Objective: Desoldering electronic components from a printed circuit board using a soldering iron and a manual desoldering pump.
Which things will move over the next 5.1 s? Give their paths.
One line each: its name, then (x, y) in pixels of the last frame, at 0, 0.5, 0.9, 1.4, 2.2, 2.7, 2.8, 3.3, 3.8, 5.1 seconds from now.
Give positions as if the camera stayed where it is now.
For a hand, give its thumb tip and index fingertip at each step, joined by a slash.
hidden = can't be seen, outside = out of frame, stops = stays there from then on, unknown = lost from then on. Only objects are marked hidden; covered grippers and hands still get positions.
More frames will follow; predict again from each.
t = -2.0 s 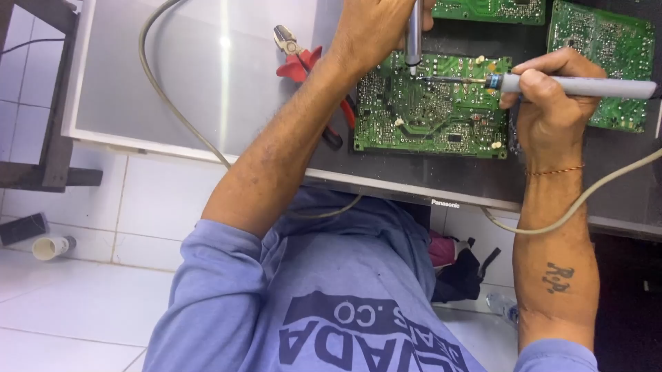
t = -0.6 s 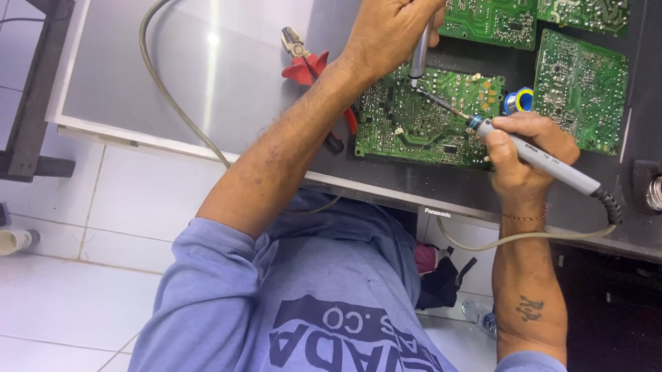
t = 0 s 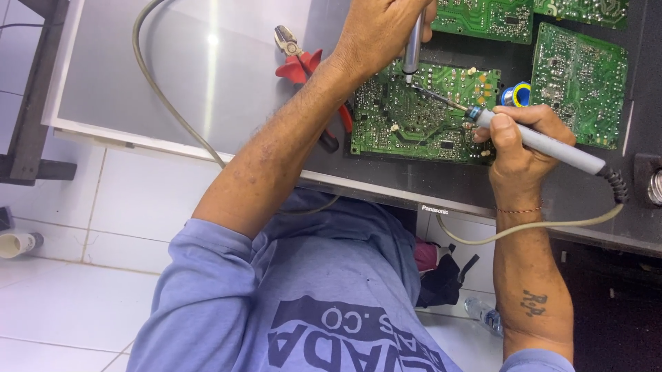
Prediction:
silver and blue desoldering pump: (416, 29) (411, 16) (391, 24) (411, 30) (417, 40) (422, 37) (418, 28) (405, 23) (409, 25) (409, 28)
left hand: outside/(428, 22) outside/(418, 12) outside outside/(410, 13) (335, 57)/(341, 76) (408, 11)/(419, 41) (411, 4)/(423, 37) outside/(425, 23) outside/(426, 32) outside/(425, 29)

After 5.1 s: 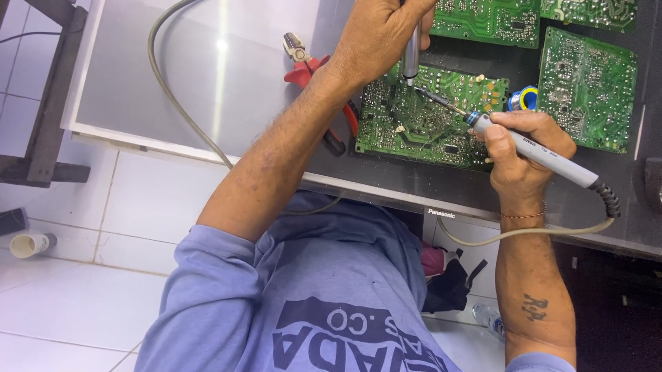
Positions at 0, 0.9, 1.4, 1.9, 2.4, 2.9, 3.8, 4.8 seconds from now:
gray soldering iron: (519, 144) (521, 145) (523, 143) (522, 140) (521, 141) (523, 140) (522, 142) (533, 141)
silver and blue desoldering pump: (414, 33) (415, 30) (414, 25) outside outside (397, 1) (416, 31) (408, 26)
left hand: outside/(430, 34) outside/(433, 26) outside/(428, 21) outside outside outside outside outside
right hand: (496, 125)/(496, 117) (497, 125)/(497, 119) (497, 122)/(496, 118) (499, 120)/(495, 115) (496, 121)/(495, 117) (499, 121)/(496, 117) (497, 121)/(496, 118) (511, 120)/(509, 117)

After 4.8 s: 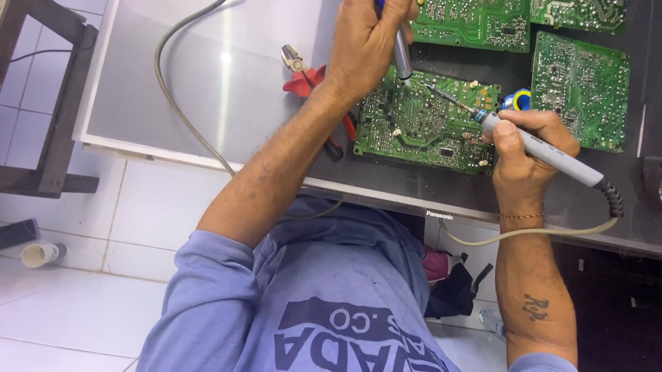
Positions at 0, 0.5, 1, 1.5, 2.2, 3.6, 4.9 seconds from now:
gray soldering iron: (525, 142) (532, 138) (529, 140) (522, 142) (523, 140) (568, 114) (588, 88)
left hand: outside/(410, 0) outside outside outside outside outside outside
right hand: (503, 122)/(501, 119) (510, 120)/(508, 118) (504, 119)/(504, 116) (501, 123)/(501, 116) (503, 122)/(503, 118) (538, 104)/(531, 96) (563, 72)/(565, 77)

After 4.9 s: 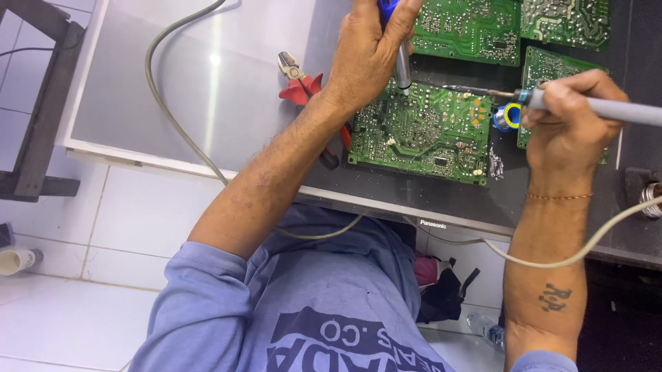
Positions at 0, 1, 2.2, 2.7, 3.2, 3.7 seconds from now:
gray soldering iron: (574, 104) (538, 135) (529, 140) (529, 138) (523, 146) (543, 110)
left hand: (409, 8)/outside (409, 8)/outside (419, 18)/outside (419, 17)/(418, 4) (418, 18)/outside (418, 19)/outside
right hand: (550, 88)/(553, 93) (513, 118)/(511, 114) (499, 118)/(502, 119) (499, 117)/(501, 119) (485, 124)/(490, 123) (507, 92)/(513, 105)

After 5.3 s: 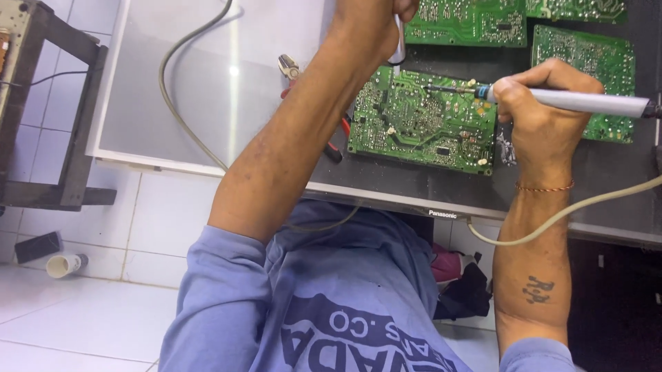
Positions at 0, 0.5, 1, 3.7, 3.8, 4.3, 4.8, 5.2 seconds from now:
gray soldering iron: (548, 99) (542, 100) (546, 99) (516, 99) (515, 94) (503, 96) (582, 151) (559, 172)
silver and blue desoldering pump: hidden hidden (418, 40) hidden (411, 2) (412, 7) (397, 29) (404, 42)
right hand: (499, 83)/(500, 88) (501, 84)/(504, 91) (500, 86)/(505, 90) (454, 82)/(505, 62) (449, 78)/(504, 56) (454, 71)/(491, 57) (529, 130)/(571, 120) (528, 159)/(552, 149)

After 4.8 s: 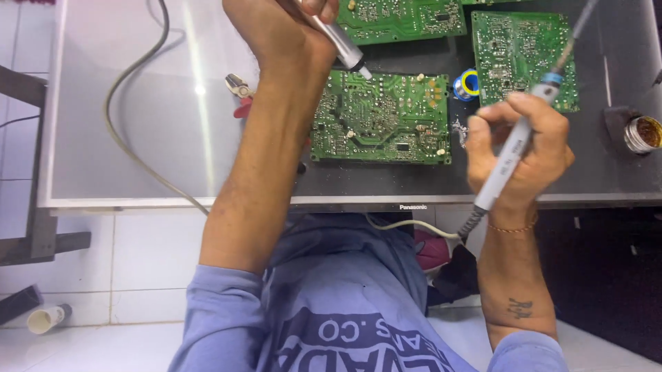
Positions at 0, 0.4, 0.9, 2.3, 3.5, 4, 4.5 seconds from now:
gray soldering iron: (525, 126) (513, 147) (542, 125) (525, 116) (489, 91) stops
silver and blue desoldering pump: (331, 31) (341, 43) (317, 34) (338, 34) (338, 45) (309, 46) (327, 41)
left hand: outside outside/(311, 5) outside outside (337, 2)/(343, 17) outside/(282, 2) outside
right hand: (476, 112)/(510, 99) (484, 139)/(503, 126) (513, 126)/(527, 113) (576, 102)/(497, 97) (457, 76)/(463, 83) stops

